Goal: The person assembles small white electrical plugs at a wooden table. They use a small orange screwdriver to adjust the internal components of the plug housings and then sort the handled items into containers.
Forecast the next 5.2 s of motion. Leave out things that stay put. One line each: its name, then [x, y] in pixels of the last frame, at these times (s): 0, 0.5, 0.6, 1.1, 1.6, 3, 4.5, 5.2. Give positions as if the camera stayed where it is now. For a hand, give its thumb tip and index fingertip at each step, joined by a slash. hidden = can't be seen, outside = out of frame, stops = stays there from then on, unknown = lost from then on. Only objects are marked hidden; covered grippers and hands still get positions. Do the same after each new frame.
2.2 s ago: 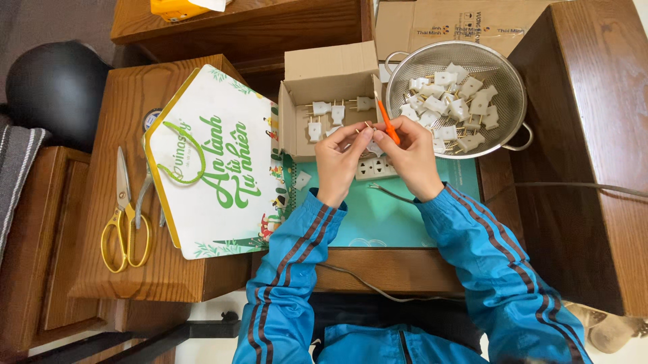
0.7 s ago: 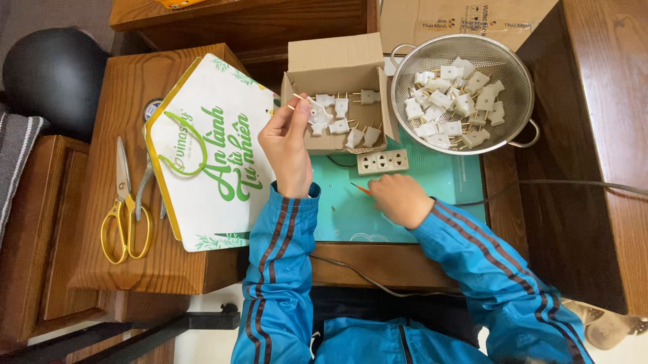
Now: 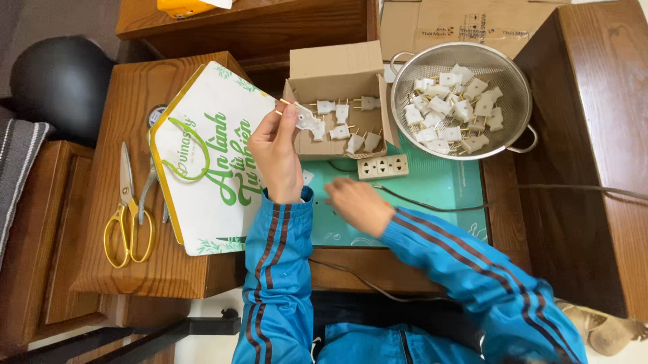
white plug body with brass pins: [304, 117] [312, 118] [312, 117] [315, 119] [317, 120] [358, 133] [364, 129] [373, 125]
white plug cover: [307, 177] hidden hidden hidden hidden [366, 139] [367, 130] [376, 125]
left hand: [295, 108]/[291, 101] [304, 110]/[301, 105] [305, 110]/[301, 105] [307, 110]/[305, 105] [312, 111]/[309, 107] [361, 124]/[356, 118] [363, 125]/[366, 123] [369, 128]/[373, 116]
right hand: [331, 202]/[335, 198] [305, 190]/[307, 187] [306, 190]/[309, 188] [311, 195]/[315, 190] [307, 189]/[308, 185] [368, 146]/[366, 135] [369, 143]/[366, 134] [380, 136]/[375, 124]

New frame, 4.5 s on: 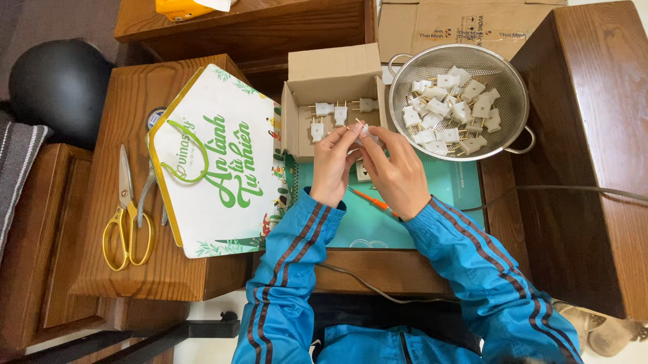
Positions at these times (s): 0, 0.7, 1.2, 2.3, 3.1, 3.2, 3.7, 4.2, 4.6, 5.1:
white plug body with brass pins: [361, 130] [371, 127] [372, 127] [369, 124] [290, 109] [276, 109] [302, 112] [323, 116] [366, 128] [373, 127]
white plug cover: [364, 131] [374, 127] [376, 127] [371, 124] [292, 108] [278, 108] [304, 111] [325, 115] [367, 129] [373, 127]
left hand: [360, 126]/[364, 125] [367, 130]/[371, 117] [363, 131]/[367, 114] [369, 132]/[362, 115] [288, 117]/[279, 98] [274, 116]/[262, 99] [299, 117]/[291, 100] [321, 120]/[314, 102] [369, 135]/[364, 116] [372, 136]/[370, 115]
right hand: [367, 145]/[364, 136] [378, 137]/[372, 126] [380, 136]/[373, 125] [376, 137]/[370, 126] [340, 182]/[333, 180] [336, 195]/[333, 193] [335, 195]/[337, 195] [346, 193]/[345, 193] [380, 139]/[379, 138] [380, 134]/[379, 132]

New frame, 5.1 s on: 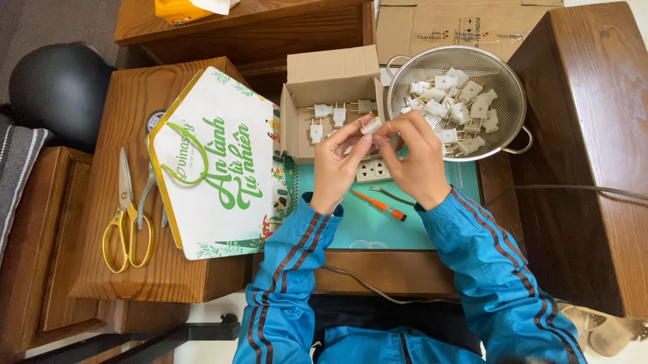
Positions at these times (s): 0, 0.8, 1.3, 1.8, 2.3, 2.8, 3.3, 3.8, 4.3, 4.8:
white plug body with brass pins: [372, 127] [373, 131] [373, 131] [373, 131] [379, 123] [374, 126] [352, 121] stops
white plug cover: [372, 127] [373, 131] [373, 131] [373, 131] [379, 123] [374, 126] [352, 121] stops
left hand: [371, 137]/[368, 116] [373, 138]/[372, 117] [372, 138]/[366, 115] [368, 134]/[362, 115] [377, 140]/[376, 126] [373, 140]/[371, 124] [354, 134]/[346, 124] [349, 128]/[340, 122] [351, 129]/[344, 122] [354, 130]/[346, 124]
right hand: [378, 135]/[378, 133] [379, 136]/[388, 127] [380, 134]/[386, 125] [380, 134]/[379, 117] [383, 131]/[386, 117] [376, 137]/[383, 124] [389, 124]/[382, 122] [330, 217]/[329, 206] [329, 211]/[331, 208] [337, 204]/[334, 204]

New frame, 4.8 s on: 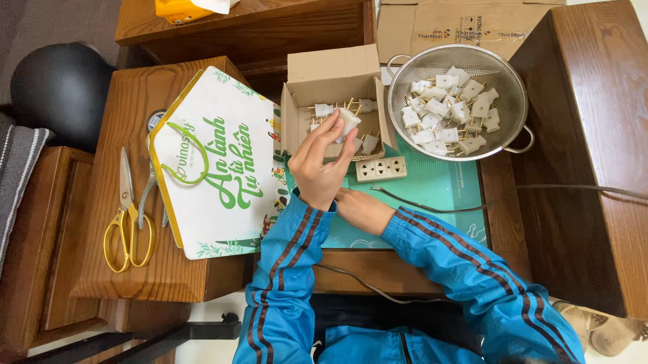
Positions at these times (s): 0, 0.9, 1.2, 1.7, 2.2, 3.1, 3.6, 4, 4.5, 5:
orange screwdriver: [379, 204] [379, 204] [379, 204] [379, 204] [379, 204] [379, 204] [375, 201] [371, 200] [392, 171] [398, 121]
white plug body with brass pins: [348, 120] [349, 121] [356, 123] [370, 130] [374, 130] [365, 126] [330, 114] [327, 114] [316, 111] [323, 113]
white plug cover: [348, 120] [349, 121] [356, 123] [370, 130] [374, 130] [365, 126] [330, 114] [327, 114] [316, 111] [323, 113]
left hand: [354, 130]/[347, 123] [356, 131]/[345, 122] [357, 131]/[353, 125] [363, 131]/[368, 130] [368, 131]/[373, 132] [358, 127]/[364, 130] [323, 118]/[330, 121] [320, 117]/[327, 121] [307, 114]/[315, 120] [314, 117]/[321, 124]
right hand: [338, 204]/[334, 204] [369, 168]/[365, 165] [388, 136]/[385, 128] [381, 133]/[377, 130] [381, 133]/[378, 133] [375, 137]/[369, 131] [382, 207]/[391, 194] [385, 202]/[389, 197] [405, 180]/[404, 171] [410, 128]/[403, 119]

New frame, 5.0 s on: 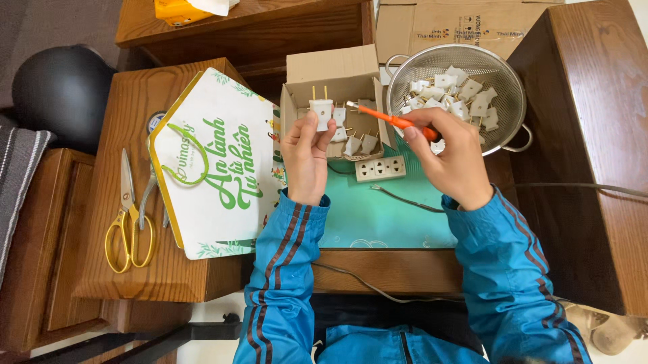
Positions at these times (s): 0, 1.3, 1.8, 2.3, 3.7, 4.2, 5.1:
right hand: [407, 127]/[400, 119] [416, 120]/[410, 110] stops

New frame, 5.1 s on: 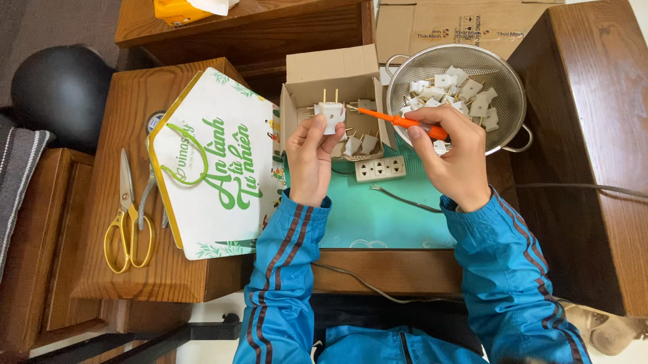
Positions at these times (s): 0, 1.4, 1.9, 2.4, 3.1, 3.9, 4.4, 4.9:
orange screwdriver: [400, 120] [399, 121] [399, 121] [398, 121] [398, 121] [391, 128] [388, 127] [385, 135]
left hand: [320, 118]/[327, 120] [321, 118]/[328, 121] [321, 118]/[328, 121] [321, 118]/[329, 120] [322, 118]/[330, 121] [328, 119]/[336, 119] [333, 120]/[336, 119] [335, 119]/[336, 117]
right hand: [411, 123]/[407, 113] [411, 123]/[405, 113] [410, 123]/[404, 113] [411, 123]/[405, 113] [410, 123]/[404, 113] [402, 131]/[395, 123] [404, 131]/[396, 124] [396, 140]/[393, 132]

